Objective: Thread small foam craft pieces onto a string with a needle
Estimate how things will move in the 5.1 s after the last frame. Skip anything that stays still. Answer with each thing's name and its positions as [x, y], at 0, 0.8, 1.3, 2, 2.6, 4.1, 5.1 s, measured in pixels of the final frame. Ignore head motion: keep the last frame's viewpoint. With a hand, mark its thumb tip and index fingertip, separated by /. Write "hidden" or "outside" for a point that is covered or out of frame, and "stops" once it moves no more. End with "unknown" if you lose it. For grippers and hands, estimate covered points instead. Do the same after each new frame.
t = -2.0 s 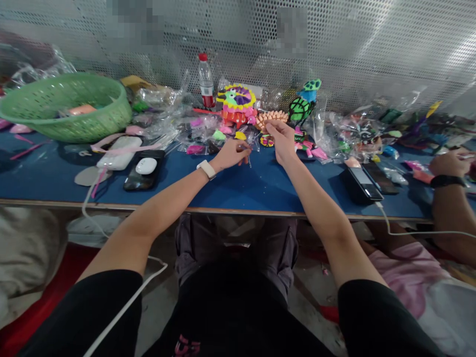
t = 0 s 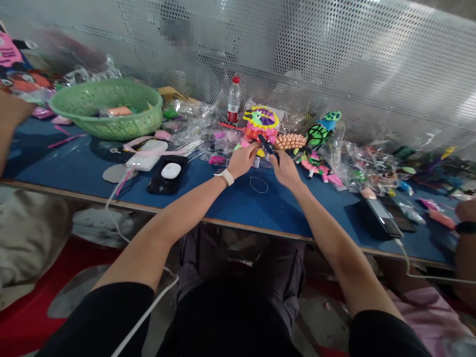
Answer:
black cutting pliers: [269, 149] [273, 152] [266, 159] [266, 163] [273, 164] [291, 161] hidden
thin needle: [258, 144] [256, 141] [257, 147] [256, 156] hidden [261, 148] [268, 156]
left hand: [256, 149]/[261, 148] [251, 134]/[258, 148] [260, 152]/[259, 152] [257, 159]/[258, 160] [258, 159]/[262, 158] [262, 146]/[256, 155] [266, 164]/[269, 162]
right hand: [268, 154]/[268, 156] [271, 154]/[273, 164] [266, 156]/[270, 172] [266, 164]/[268, 169] [267, 162]/[272, 169] [282, 164]/[287, 166] [268, 159]/[267, 157]

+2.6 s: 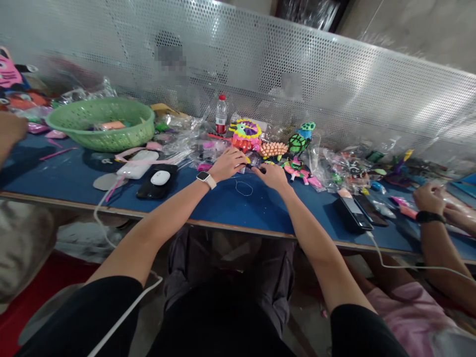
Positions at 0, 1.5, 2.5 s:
black cutting pliers: [259, 170] [275, 167] hidden
thin needle: hidden [246, 155] [252, 163]
left hand: [244, 165]/[248, 165] [247, 154]/[242, 162] [251, 170]/[254, 168]
right hand: [252, 168]/[258, 175] [267, 169]/[273, 172] [253, 165]/[252, 164]

